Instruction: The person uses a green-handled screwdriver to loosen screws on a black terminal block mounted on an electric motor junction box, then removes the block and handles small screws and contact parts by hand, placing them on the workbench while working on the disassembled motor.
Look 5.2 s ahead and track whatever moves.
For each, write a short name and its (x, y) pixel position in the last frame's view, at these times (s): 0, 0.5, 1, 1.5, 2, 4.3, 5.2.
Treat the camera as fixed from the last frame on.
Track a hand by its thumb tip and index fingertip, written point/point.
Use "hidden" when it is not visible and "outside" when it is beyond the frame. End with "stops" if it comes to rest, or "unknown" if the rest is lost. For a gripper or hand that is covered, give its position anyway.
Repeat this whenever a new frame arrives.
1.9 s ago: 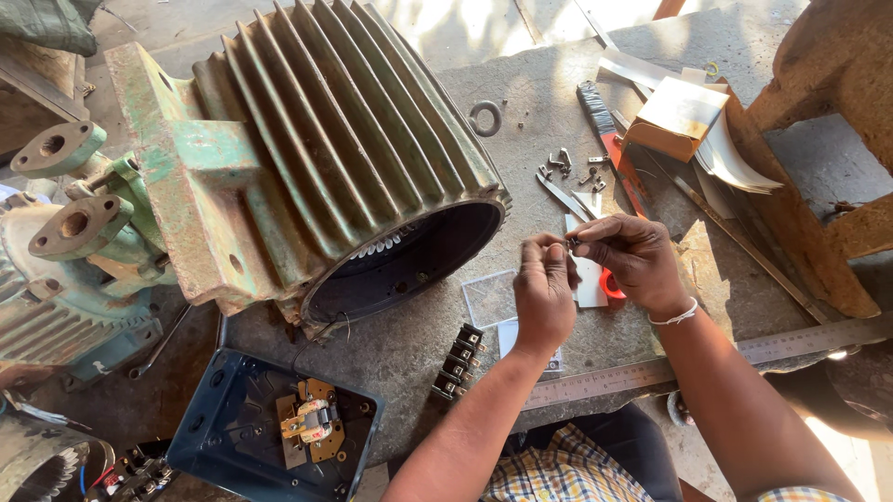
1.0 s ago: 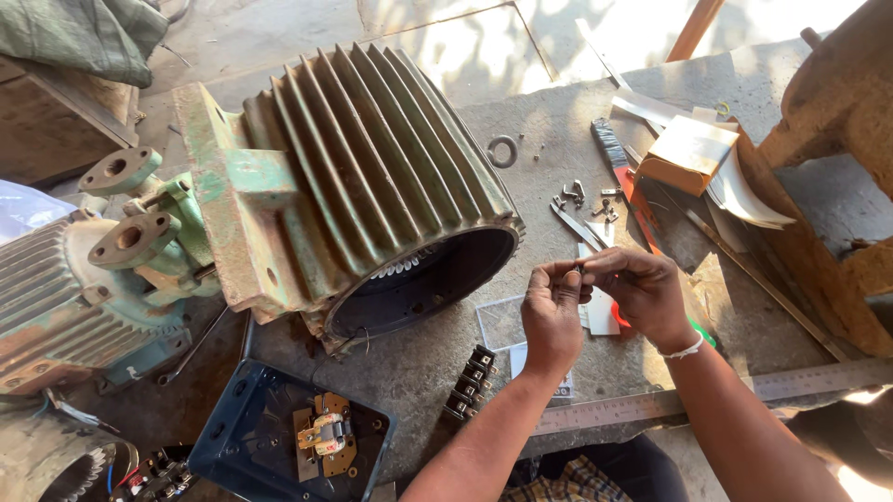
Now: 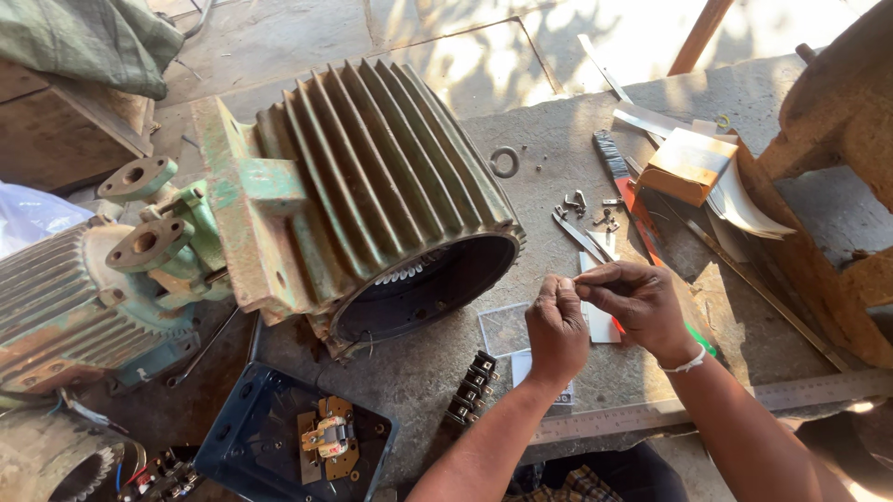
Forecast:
small metal contact with screw: (573, 283) (581, 279) (589, 274) (597, 269) (582, 274) hidden (576, 269)
left hand: (565, 281)/(571, 299) (590, 275)/(601, 268) (592, 273)/(599, 268) (584, 279)/(590, 271) (569, 269)/(576, 265) (616, 259)/(630, 260) (567, 262)/(566, 250)
right hand: (589, 295)/(586, 285) (621, 270)/(606, 270) (622, 249)/(607, 237) (616, 267)/(596, 272) (602, 265)/(588, 251) (577, 257)/(568, 243) (583, 277)/(576, 269)

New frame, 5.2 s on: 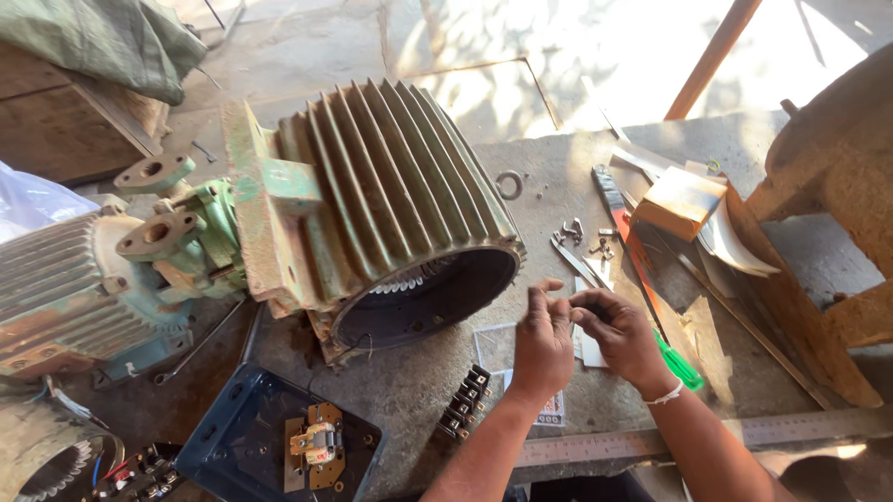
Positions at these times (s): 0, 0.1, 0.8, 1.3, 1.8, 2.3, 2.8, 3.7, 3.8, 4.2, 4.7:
small metal contact with screw: (569, 308) (572, 306) (574, 291) (605, 232) hidden hidden hidden hidden hidden hidden hidden
small metal contact with screw: (604, 252) (604, 252) hidden hidden (602, 245) (589, 300) (575, 305) (564, 308) (561, 301) (566, 306) (571, 310)
left hand: (561, 300)/(560, 288) (566, 304)/(565, 287) (550, 299)/(553, 285) (541, 315)/(541, 289) (552, 325)/(551, 295) (580, 315)/(580, 303) (570, 303)/(569, 300) (556, 292)/(556, 301) (551, 291)/(552, 297) (555, 298)/(560, 305) (558, 296)/(565, 314)
right hand: (576, 317)/(569, 308) (578, 314)/(571, 305) (578, 303)/(574, 292) (602, 240)/(583, 230) (598, 233)/(587, 223) (605, 301)/(591, 301) (588, 302)/(573, 293) (577, 315)/(575, 299) (571, 315)/(568, 297) (578, 321)/(575, 305) (581, 320)/(567, 308)

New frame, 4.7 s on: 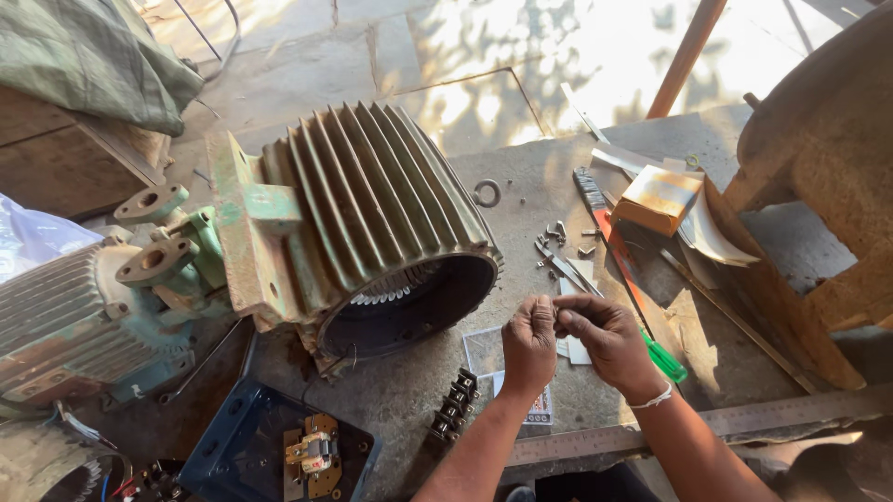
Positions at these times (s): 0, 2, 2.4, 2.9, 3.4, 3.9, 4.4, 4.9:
small metal contact with screw: (589, 233) (589, 233) (589, 233) (587, 223) (566, 298) (558, 298) (561, 306) (561, 310)
left hand: (544, 297)/(553, 314) (559, 284)/(568, 288) (522, 304)/(529, 295) (538, 322)/(534, 293) (560, 307)/(555, 284) (553, 300)/(552, 293) (553, 305)/(560, 306) (551, 303)/(557, 313)
right hand: (568, 319)/(554, 308) (602, 307)/(592, 291) (560, 310)/(560, 305) (580, 222)/(576, 224) (587, 293)/(570, 288) (571, 300)/(556, 295) (571, 312)/(565, 300) (568, 319)/(561, 303)

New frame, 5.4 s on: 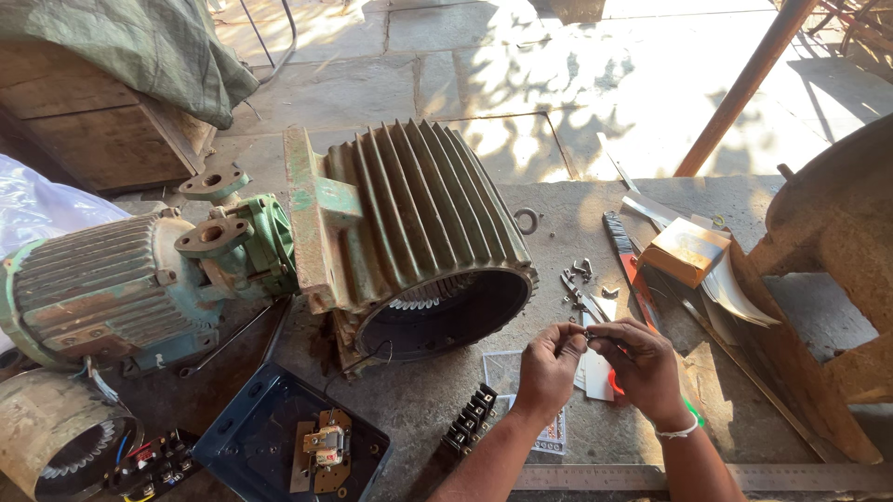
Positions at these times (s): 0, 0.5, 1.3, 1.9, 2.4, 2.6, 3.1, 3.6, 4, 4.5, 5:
left hand: (581, 337)/(586, 340) (582, 344)/(589, 346) (580, 335)/(587, 339) (573, 332)/(578, 352) (581, 338)/(583, 343) (581, 340)/(585, 349) (586, 326)/(589, 331) (597, 324)/(603, 322) (590, 338)/(597, 339) (580, 335)/(587, 352) (585, 340)/(591, 356)

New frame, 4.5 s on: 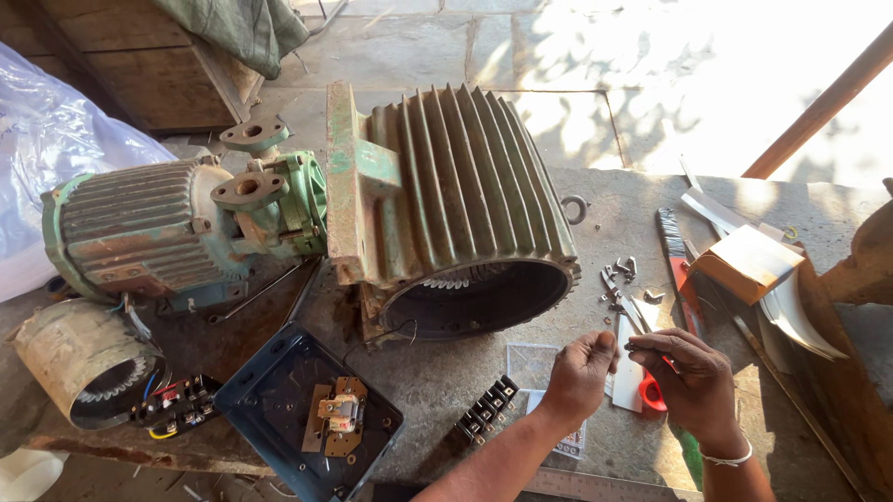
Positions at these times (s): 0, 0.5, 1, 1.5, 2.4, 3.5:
left hand: (616, 339)/(620, 358) (620, 346)/(624, 362) (618, 347)/(622, 346) (603, 331)/(609, 357) (607, 346)/(611, 353) (626, 335)/(637, 346)

